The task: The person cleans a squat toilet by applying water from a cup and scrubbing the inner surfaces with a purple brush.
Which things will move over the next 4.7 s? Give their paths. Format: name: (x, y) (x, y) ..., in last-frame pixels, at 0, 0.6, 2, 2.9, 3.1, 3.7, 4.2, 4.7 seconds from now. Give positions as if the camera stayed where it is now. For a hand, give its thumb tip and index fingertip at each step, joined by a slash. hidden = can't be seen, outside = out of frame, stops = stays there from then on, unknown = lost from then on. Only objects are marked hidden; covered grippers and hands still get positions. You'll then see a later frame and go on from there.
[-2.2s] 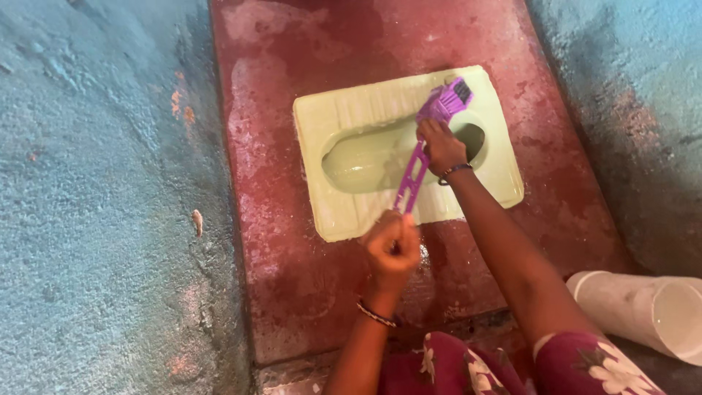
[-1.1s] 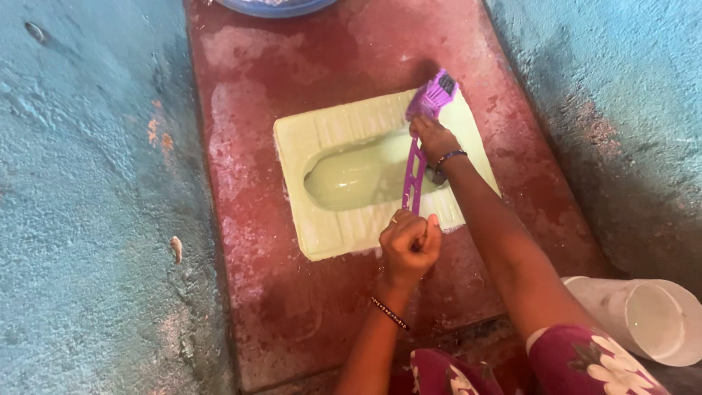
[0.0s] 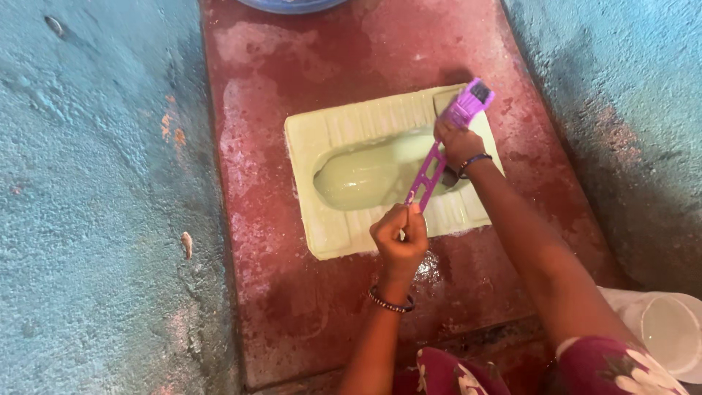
purple toilet brush: (435, 157) (411, 155) (419, 155) (406, 155) (422, 155) (401, 160) (422, 164) (436, 173)
left hand: (411, 206)/(404, 232) (387, 213)/(384, 241) (403, 207)/(395, 236) (399, 211)/(395, 240) (387, 203)/(386, 232) (382, 222)/(380, 250) (403, 221)/(392, 249) (388, 209)/(388, 240)
right hand: (444, 149)/(438, 135) (423, 143)/(415, 134) (429, 145)/(418, 127) (419, 143)/(408, 134) (432, 148)/(424, 136) (412, 151)/(403, 139) (432, 155)/(427, 145) (443, 165)/(442, 153)

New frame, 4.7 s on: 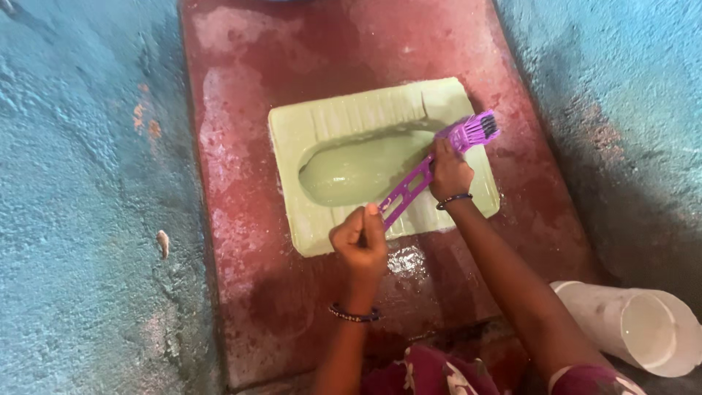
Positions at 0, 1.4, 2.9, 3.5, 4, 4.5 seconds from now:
purple toilet brush: (423, 170) (419, 173) (379, 155) (417, 159) (407, 162) (378, 166)
left hand: (375, 209)/(376, 240) (373, 202)/(375, 231) (361, 219)/(365, 245) (395, 215)/(391, 242) (365, 219)/(368, 248) (368, 235)/(364, 256)
right hand: (429, 161)/(429, 149) (430, 166)/(431, 150) (393, 141)/(381, 128) (427, 148)/(419, 135) (417, 155)/(410, 142) (390, 153)/(381, 140)

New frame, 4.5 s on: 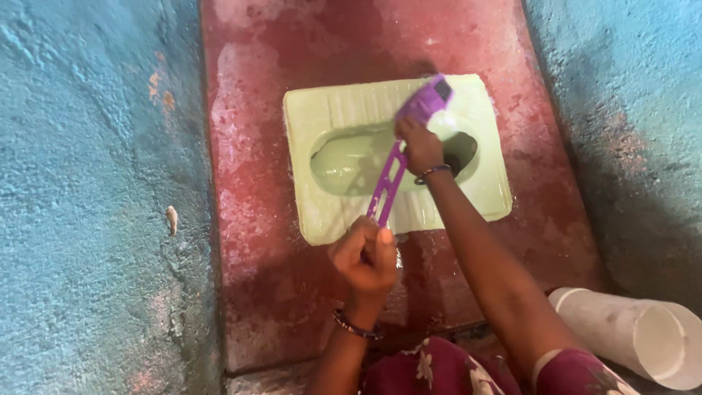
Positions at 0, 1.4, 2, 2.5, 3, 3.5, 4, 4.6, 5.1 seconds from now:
purple toilet brush: (396, 157) (312, 186) (314, 183) (282, 240) (291, 225) (301, 207) (339, 228) (358, 215) (355, 223)
left hand: (388, 225)/(381, 247) (348, 309)/(343, 320) (337, 302)/(332, 317) (289, 386)/outside (297, 392)/(308, 391) (305, 334)/(306, 348) (407, 334)/(373, 343) (422, 265)/(406, 278) (402, 280)/(388, 250)
right hand: (406, 146)/(398, 131) (318, 165)/(299, 153) (318, 162)/(302, 151) (288, 221)/(279, 207) (295, 205)/(278, 181) (313, 181)/(299, 168) (338, 215)/(331, 185) (360, 215)/(355, 219) (358, 220)/(363, 225)

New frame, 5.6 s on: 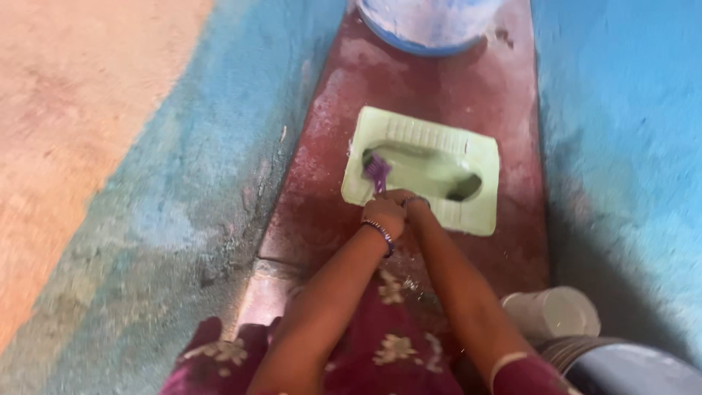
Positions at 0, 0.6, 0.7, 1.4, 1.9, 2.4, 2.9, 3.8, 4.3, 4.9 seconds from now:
purple toilet brush: (380, 187) (390, 186) (395, 189) (391, 187) (405, 194) (389, 188) (390, 185) (382, 175) (427, 191) (407, 186)
left hand: (397, 218)/(398, 215) (404, 217)/(392, 208) (405, 213)/(390, 203) (403, 217)/(393, 218) (389, 230)/(380, 235) (397, 233)/(384, 237) (389, 216)/(383, 228) (374, 206)/(376, 225) (397, 223)/(395, 239) (392, 215)/(394, 233)
right hand: (381, 192)/(382, 194) (383, 190)/(380, 192) (388, 186)/(385, 190) (384, 200)/(385, 194) (385, 210)/(392, 201) (381, 208)/(381, 201) (375, 204)/(386, 195) (366, 196)/(381, 185) (397, 210)/(414, 206) (548, 249)/(569, 258)

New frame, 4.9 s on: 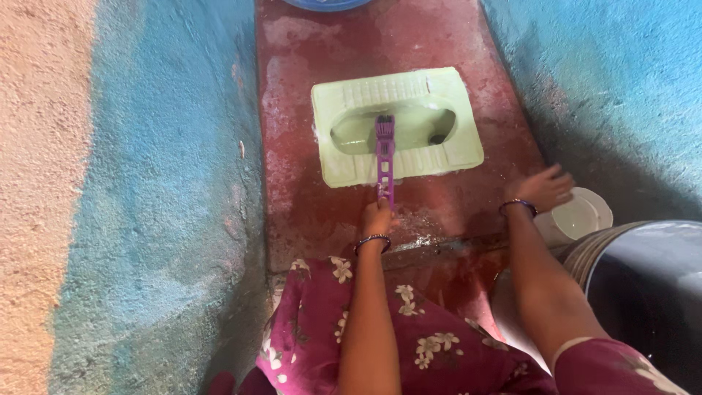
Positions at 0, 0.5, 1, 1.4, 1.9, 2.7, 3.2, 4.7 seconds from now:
white plastic cup: (573, 219) (557, 212) (478, 215) (499, 192) stops
left hand: (383, 199)/(392, 214) (385, 197)/(394, 213) (386, 197)/(394, 213) (380, 195)/(386, 212) (381, 192)/(388, 207) (378, 188)/(386, 204) (380, 181)/(387, 199) (376, 187)/(378, 198)
right hand: (543, 166)/(567, 166) (529, 199)/(542, 197) (465, 204)/(466, 201) (475, 200)/(472, 206) (457, 115)/(463, 125) (482, 177)/(476, 179) (468, 152)/(465, 148) (385, 185)/(385, 167)

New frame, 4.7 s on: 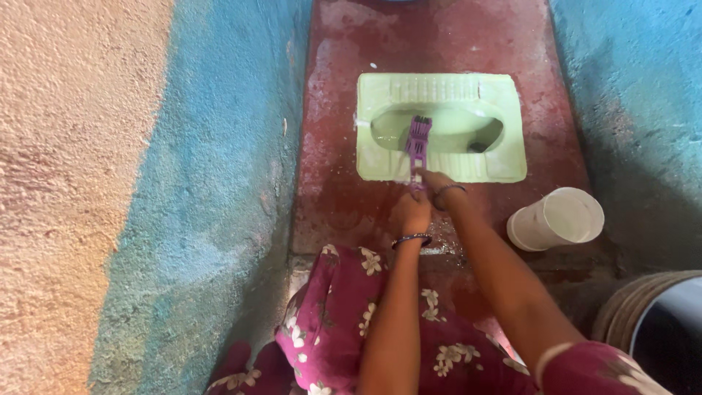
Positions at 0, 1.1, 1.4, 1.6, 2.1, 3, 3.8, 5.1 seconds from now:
purple toilet brush: (418, 160) (397, 156) (408, 155) (410, 153) (428, 163) (440, 152) (425, 162) (448, 169)
left hand: (416, 190)/(413, 202) (422, 196)/(429, 200) (444, 194)/(444, 199) (438, 192)/(438, 192) (449, 206)/(452, 199) (403, 184)/(396, 176) (406, 191)/(405, 180) (400, 205)/(396, 195)
right hand: (419, 191)/(422, 173) (397, 183)/(404, 177) (412, 170)/(414, 172) (408, 166)/(412, 170) (450, 184)/(443, 173) (463, 161)/(456, 151) (447, 173)/(444, 164) (469, 184)/(463, 174)

